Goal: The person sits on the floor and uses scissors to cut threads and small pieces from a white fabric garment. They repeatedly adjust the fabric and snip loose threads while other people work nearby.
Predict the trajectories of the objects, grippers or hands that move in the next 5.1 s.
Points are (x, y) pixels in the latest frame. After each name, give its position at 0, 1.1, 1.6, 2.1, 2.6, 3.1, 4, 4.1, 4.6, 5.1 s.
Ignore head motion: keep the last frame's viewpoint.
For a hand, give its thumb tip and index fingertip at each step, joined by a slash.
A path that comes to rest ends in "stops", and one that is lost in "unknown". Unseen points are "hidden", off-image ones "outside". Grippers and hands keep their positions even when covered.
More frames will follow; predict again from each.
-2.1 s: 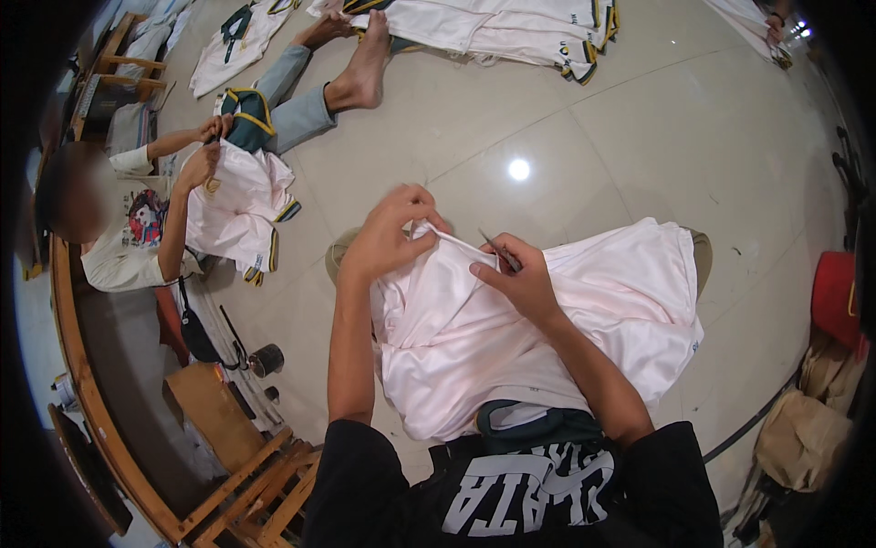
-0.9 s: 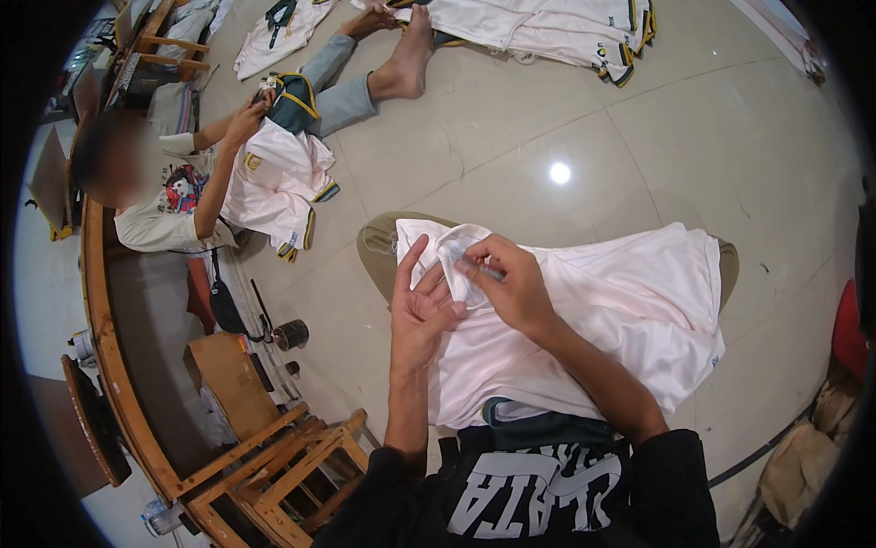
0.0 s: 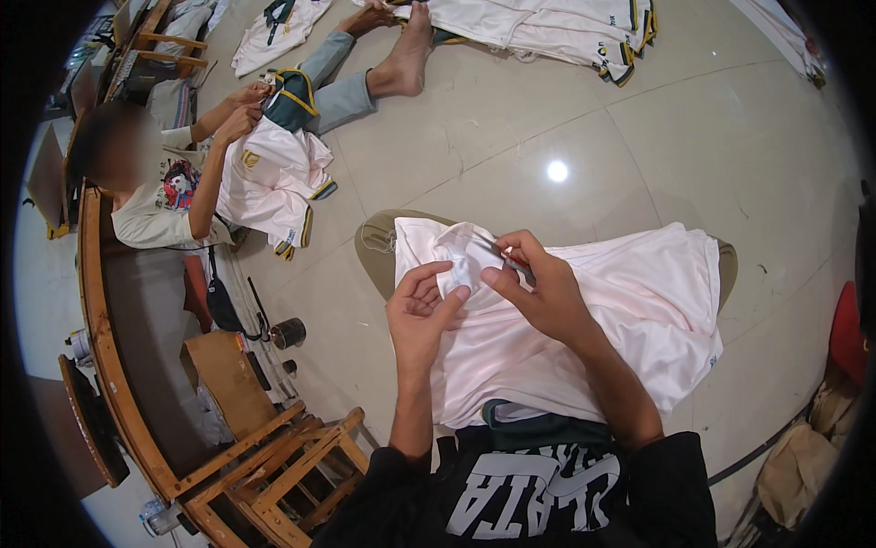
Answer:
white polo shirt with green collar: (547, 336) (546, 335) (547, 335) (546, 337) (572, 326) (579, 326) (538, 333) (537, 333) (541, 331) (544, 322)
small red-handled thread snips: (506, 259) (501, 278) (502, 282) (506, 285) (495, 296) (502, 294) (523, 269) (542, 258) (524, 270) (540, 209)
left hand: (465, 289)/(446, 263) (457, 303)/(437, 261) (458, 304)/(440, 262) (457, 305)/(439, 264) (470, 301)/(438, 265) (475, 303)/(444, 268) (478, 308)/(444, 272) (478, 310)/(445, 273) (464, 321)/(442, 277) (440, 298)/(444, 274)
right hand: (488, 275)/(501, 252) (493, 298)/(496, 268) (497, 304)/(495, 273) (501, 307)/(499, 272) (481, 312)/(493, 280) (489, 304)/(497, 279) (504, 280)/(515, 264) (512, 265)/(520, 251) (513, 258)/(499, 258) (533, 210)/(533, 203)

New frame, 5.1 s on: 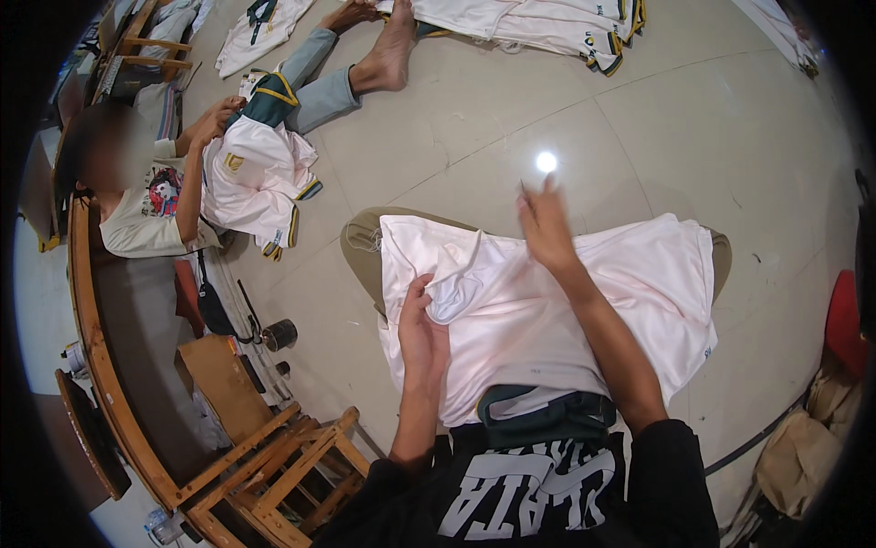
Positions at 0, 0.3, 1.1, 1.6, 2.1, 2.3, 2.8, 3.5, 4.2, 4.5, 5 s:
white polo shirt with green collar: (534, 318) (530, 319) (555, 319) (552, 314) (568, 330) (568, 330) (578, 316) (565, 332) (566, 319) stops
small red-handled thread snips: (527, 203) (548, 222) (630, 272) (733, 263) (770, 334) (783, 243) (691, 227) (718, 284) stops
left hand: (428, 297)/(431, 273) (428, 290)/(434, 271) (427, 286)/(428, 276) (411, 310)/(404, 296) (368, 368)/(366, 332) (517, 224)/(515, 189) (656, 233)/(650, 225) (663, 288)/(675, 247) (663, 259)/(665, 235) (662, 259)/(665, 245) (666, 259)/(664, 256)
right hand: (520, 204)/(519, 197) (531, 218)/(519, 220) (612, 268)/(614, 260) (722, 250)/(723, 249) (755, 324)/(747, 325) (767, 233)/(759, 231) (690, 223)/(692, 224) (698, 272)/(697, 269) (705, 267)/(700, 264) stops

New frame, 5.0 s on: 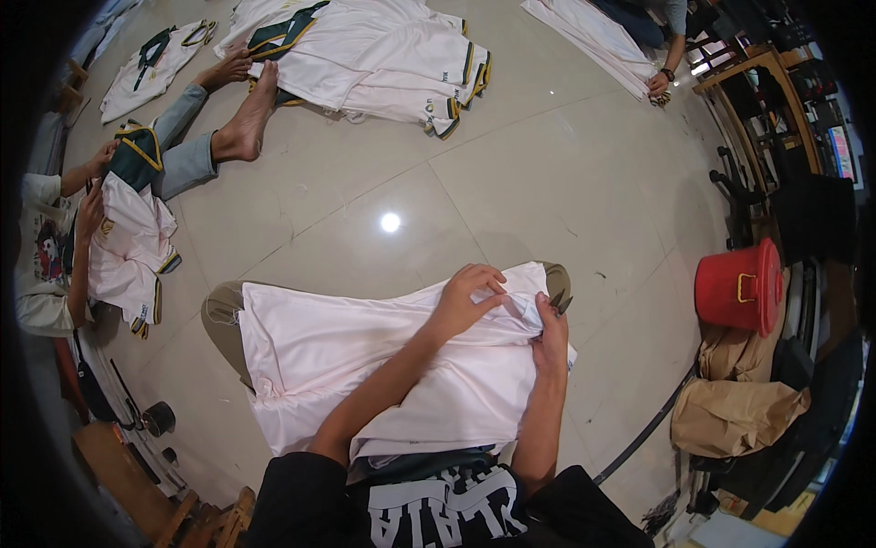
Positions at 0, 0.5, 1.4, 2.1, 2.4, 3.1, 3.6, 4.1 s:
small red-handled thread snips: (558, 304) (556, 304) (547, 313) (541, 325) (536, 325) stops
left hand: (504, 296)/(502, 293) (492, 280)/(495, 281) (503, 296)/(516, 279) stops
right hand: (541, 294)/(538, 294) (537, 295)/(535, 298) (536, 326)/(550, 303) (539, 337)/(549, 316) (526, 334)/(535, 314) stops

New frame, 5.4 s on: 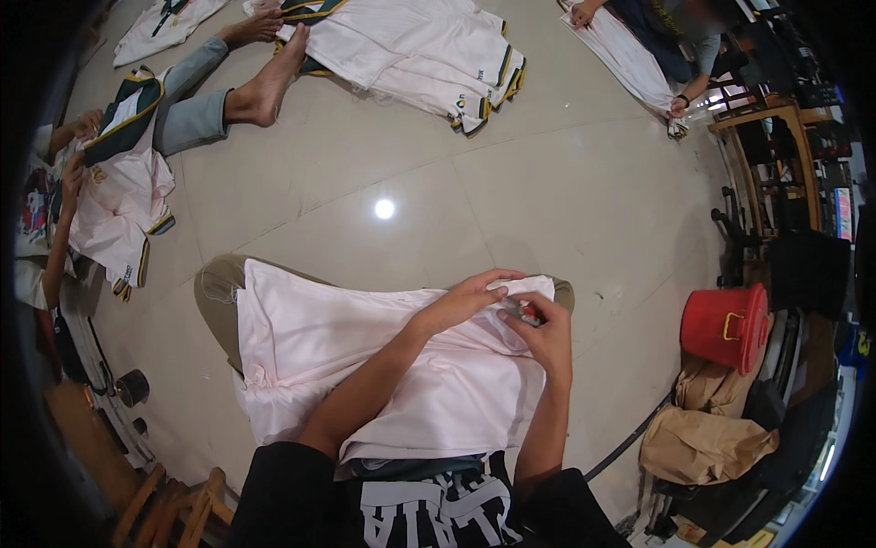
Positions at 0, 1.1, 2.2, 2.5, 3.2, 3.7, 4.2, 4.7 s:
white polo shirt with green collar: (413, 373) (417, 380) (457, 364) (440, 375) (440, 378) (440, 374) (439, 373) (452, 377)
small red-handled thread snips: (527, 312) (568, 334) (516, 275) (560, 311) (580, 330) (587, 329) (576, 329) (567, 342)
left hand: (509, 289)/(524, 280) (512, 321)/(522, 309) (495, 292)/(496, 288) (501, 295)/(498, 288) (544, 307)/(539, 304) (505, 249)/(506, 253) (526, 302)/(528, 299) (541, 308)/(550, 294)
right hand: (509, 319)/(516, 304) (544, 348)/(546, 342) (504, 278)/(512, 270) (539, 308)/(542, 296) (560, 330)/(557, 333) (572, 328)/(566, 335) (560, 328)/(560, 330) (551, 351)/(562, 335)

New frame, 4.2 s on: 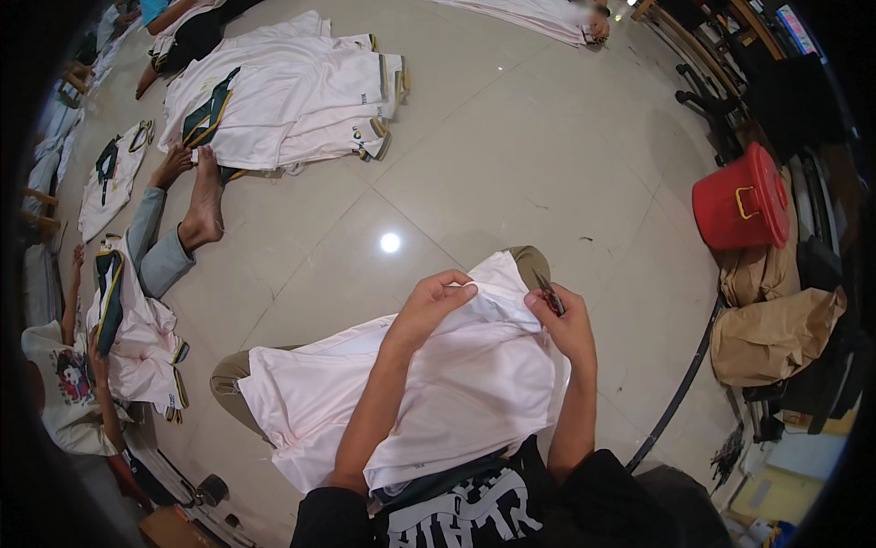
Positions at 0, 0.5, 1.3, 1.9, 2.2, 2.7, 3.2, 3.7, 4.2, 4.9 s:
white polo shirt with green collar: (422, 390) (418, 394) (416, 391) (416, 390) (426, 395) (430, 382) (432, 379) (384, 409) (372, 401) (378, 420)
small red-handled thread snips: (550, 295) (531, 317) (530, 316) (535, 288) (535, 311) (601, 280) (584, 271) (587, 265) (527, 262) (316, 367)
left hand: (475, 293)/(482, 288) (479, 296)/(490, 276) (482, 298)/(493, 280) (476, 293)/(486, 279) (488, 316)/(489, 290) (358, 358)/(358, 344) (209, 427)/(209, 417) (197, 413)/(232, 390) (273, 398)/(260, 377) (296, 403)/(284, 384)
right hand: (530, 301)/(535, 302) (515, 332)/(525, 311) (514, 328)/(524, 311) (527, 300)/(520, 300) (520, 317)/(525, 303) (584, 274)/(587, 273) (568, 269)/(571, 264) (570, 261)/(565, 256) (501, 272)/(502, 267) (294, 376)/(305, 374)

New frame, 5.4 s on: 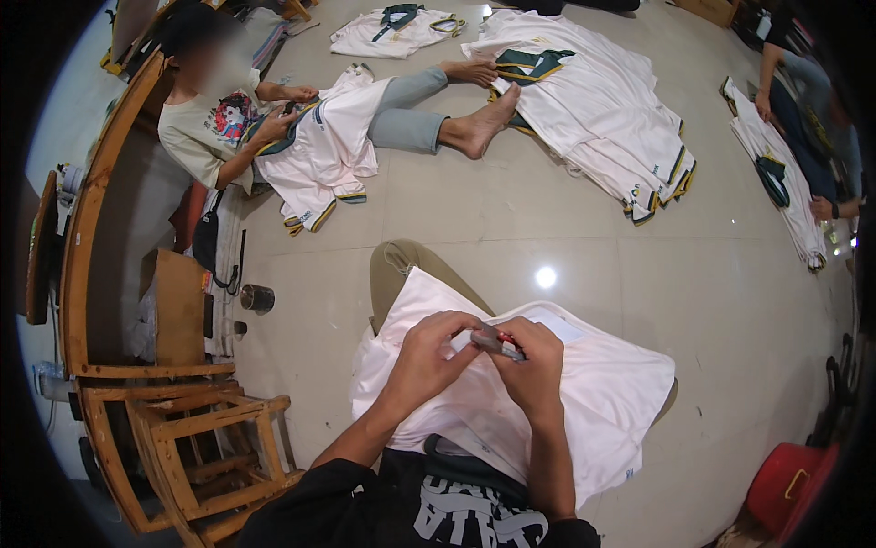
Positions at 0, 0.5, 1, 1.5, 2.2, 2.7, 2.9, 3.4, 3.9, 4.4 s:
white polo shirt with green collar: (506, 400) (512, 386) (521, 381) (525, 380) (527, 381) (518, 386) (519, 390) (506, 389) stops
small red-handled thread snips: (498, 344) (488, 359) (479, 358) (484, 353) (488, 350) (503, 348) (498, 353) (677, 324) (530, 352) (672, 325)
left hand: (480, 345)/(479, 328) (460, 318)/(461, 316) (460, 320)/(460, 319) (464, 325)/(464, 322) (464, 325)/(467, 320) (468, 331)/(470, 331) (468, 334)/(467, 337) (470, 350)/(467, 316) (469, 345)/(466, 322) (465, 341)/(466, 325)
right hand: (486, 341)/(494, 333) (503, 342)/(474, 375) (494, 341)/(467, 378) (498, 335)/(475, 370) (503, 335)/(484, 373) (472, 343)/(483, 330) (471, 346)/(482, 333) (664, 318)/(681, 309) (494, 355)/(509, 343) (656, 311)/(647, 322)

